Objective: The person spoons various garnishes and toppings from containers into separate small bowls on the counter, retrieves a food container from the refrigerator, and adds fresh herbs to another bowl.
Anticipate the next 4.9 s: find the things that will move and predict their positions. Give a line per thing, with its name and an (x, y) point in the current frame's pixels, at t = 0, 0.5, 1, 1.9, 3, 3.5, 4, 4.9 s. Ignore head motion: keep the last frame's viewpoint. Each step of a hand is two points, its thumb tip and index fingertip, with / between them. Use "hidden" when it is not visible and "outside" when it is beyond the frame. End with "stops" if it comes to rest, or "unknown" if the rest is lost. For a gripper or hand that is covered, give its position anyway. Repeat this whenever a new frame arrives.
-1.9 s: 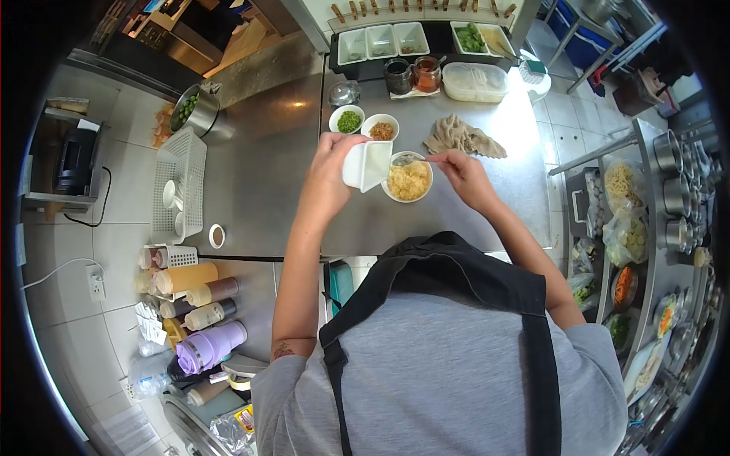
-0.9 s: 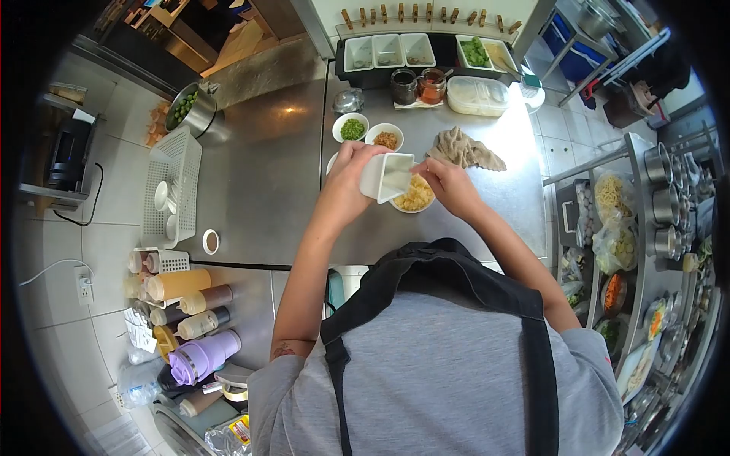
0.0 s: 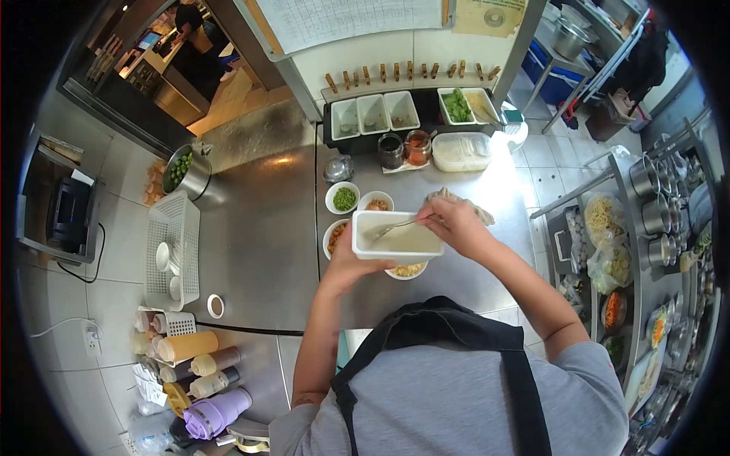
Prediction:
white rectangular condiment bin: (397, 236) (445, 104) (430, 102) (429, 108) stops
small metal spoon: (394, 226) (450, 99) (435, 98) (431, 117) stops
white bowl of yellow food: (406, 267) (406, 267) (406, 267) (413, 240) (420, 228) stops
left hand: (397, 267)/(380, 212) (404, 245)/(394, 215) (395, 286)/(391, 265) (409, 270)/(398, 249) (404, 279)/(380, 263) (428, 284)/(407, 261) (419, 335)/(428, 321) (326, 309)/(341, 296)
right hand: (425, 220)/(425, 216) (464, 99)/(465, 99) (442, 97)/(443, 97) (455, 110)/(459, 99) (458, 116)/(458, 115) (577, 149)/(578, 133) (503, 215)/(508, 209) (478, 205)/(486, 197)

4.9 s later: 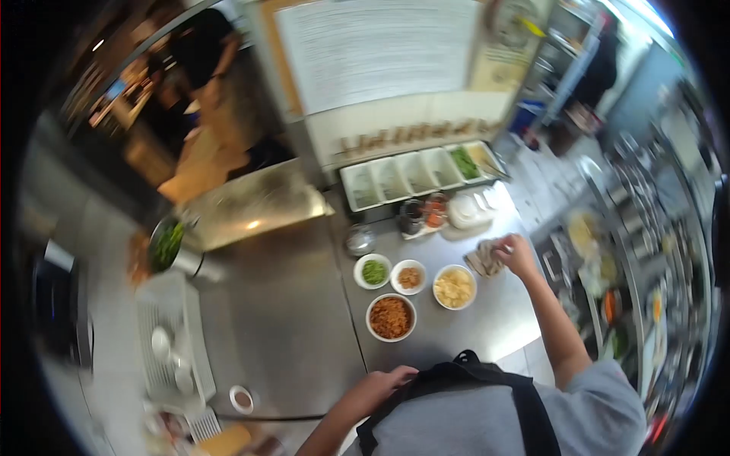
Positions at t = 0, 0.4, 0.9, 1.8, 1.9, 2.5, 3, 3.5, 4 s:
beige cloth: (487, 258) (487, 259) (487, 259) (487, 259) (487, 259) (487, 259) (486, 264) (504, 281) hidden
translucent lidded food container: (470, 211) (470, 211) (470, 211) (470, 211) (470, 211) (470, 211) (474, 206) (488, 214) (616, 386)
plain white bowl: hidden hidden hidden (344, 218) (424, 230) (461, 245) (459, 247) (459, 247) hidden
left hand: (397, 387)/(407, 371) (148, 327)/(139, 322) (172, 341)/(172, 343) (354, 250)/(352, 242) (430, 259)/(430, 251) (475, 267)/(471, 261) (488, 231)/(498, 189) (490, 231)/(512, 194) (612, 394)/(639, 396)
right hand: (498, 254)/(503, 245) (495, 233)/(493, 224) (465, 178)/(469, 171) (451, 163)/(454, 168) (450, 163)/(455, 168) (505, 168)/(506, 164) (495, 276)/(496, 265) (517, 293)/(518, 274) (619, 395)/(611, 375)

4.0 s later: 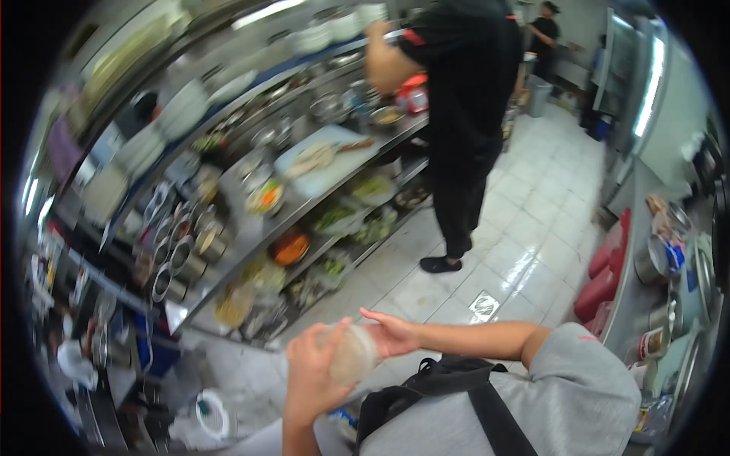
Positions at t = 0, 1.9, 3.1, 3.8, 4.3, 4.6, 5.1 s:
translucent lidded food container: (347, 353) (619, 135) (669, 156) (664, 131) (664, 128) stops
glass refrigerator door: (648, 97) (648, 97) (648, 97) (655, 91) (627, 73) (631, 65) (631, 65)
left hand: (356, 383)/(347, 324) (594, 115)/(596, 119) (651, 107)/(648, 99) (647, 95)/(647, 95) (617, 65)/(610, 60) (656, 91)/(652, 76) (659, 79)/(654, 70)
right hand: (362, 312)/(341, 333) (611, 121)/(613, 125) (667, 151)/(670, 154) (654, 115)/(661, 122) (657, 113)/(663, 118) (656, 112)/(662, 118) (651, 107)/(660, 116)

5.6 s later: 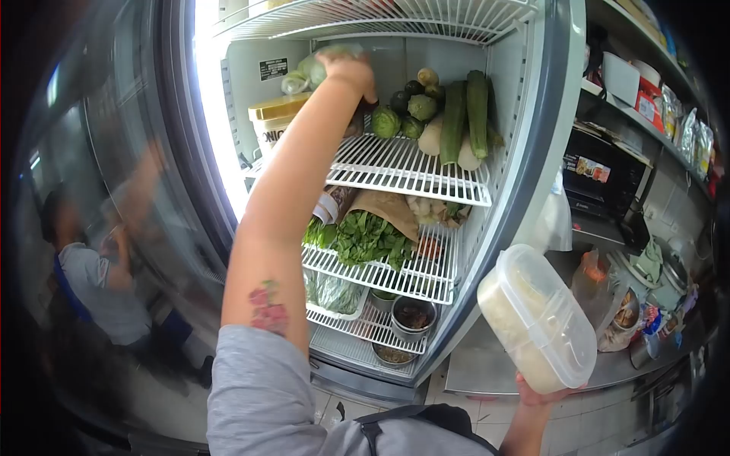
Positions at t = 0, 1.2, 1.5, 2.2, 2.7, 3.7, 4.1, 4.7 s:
translucent lidded food container: (537, 318) (387, 244) (429, 267) hidden hidden hidden hidden hidden
glass refrigerator door: (108, 245) (108, 245) (108, 245) (429, 258) hidden hidden hidden hidden
left hand: (358, 92)/(353, 51) (349, 322)/(323, 241) (422, 313)/(401, 258) (609, 455)/outside unknown
right hand: (585, 368)/(576, 302) (466, 283)/(441, 204) (433, 294)/(463, 266) (564, 440)/(551, 446) unknown

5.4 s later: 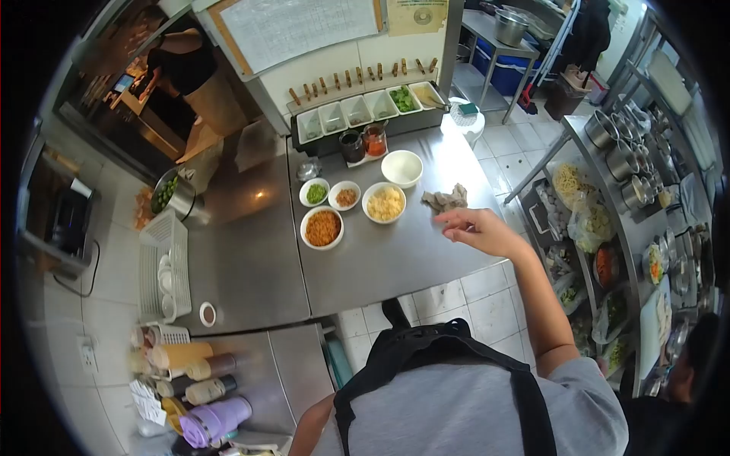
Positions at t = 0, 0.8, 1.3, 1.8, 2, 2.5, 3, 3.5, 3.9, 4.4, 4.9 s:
bunch of fresh green herbs: (401, 99) (401, 99) (404, 106) (408, 110) (405, 107) (404, 101) (404, 83) (403, 79) (412, 76) (405, 152) (405, 162)
left hand: (363, 373)/(371, 370) (361, 344)/(367, 343) (362, 337)/(367, 336) (352, 325)/(355, 327) (340, 235)/(344, 227) (411, 186)/(410, 141) (397, 169)/(387, 131) (283, 275)/(262, 271) (286, 272)/(263, 268) stops
right hand: (451, 229)/(440, 216) (400, 106)/(404, 99) (399, 112)/(405, 108) (396, 110)/(397, 110) (395, 108)/(392, 105) (399, 100)/(404, 91) (402, 85)/(404, 74) (401, 84)/(406, 72) (410, 85)/(416, 74) (416, 157)/(412, 147) (415, 165)/(403, 153)

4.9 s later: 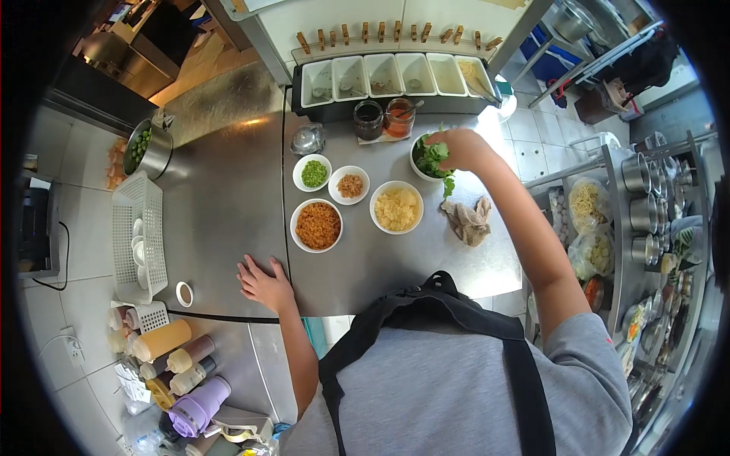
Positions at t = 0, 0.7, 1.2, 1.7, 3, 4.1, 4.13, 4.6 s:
beige cloth: (467, 220) (467, 220) (467, 220) (467, 220) (483, 162) (475, 167) stops
left hand: (271, 260)/(245, 256) (271, 260)/(245, 256) (271, 259)/(245, 257) (270, 259)/(245, 256) (270, 260)/(246, 255) (532, 250)/(545, 234) (533, 246)/(545, 230) (541, 235)/(537, 224)
right hand: (445, 169)/(433, 148) (445, 151)/(442, 137) (444, 167)/(446, 165) (467, 223)/(468, 215) (498, 154)/(496, 151) (586, 274)/(581, 268) (591, 268)/(586, 262) (583, 223)/(584, 228)

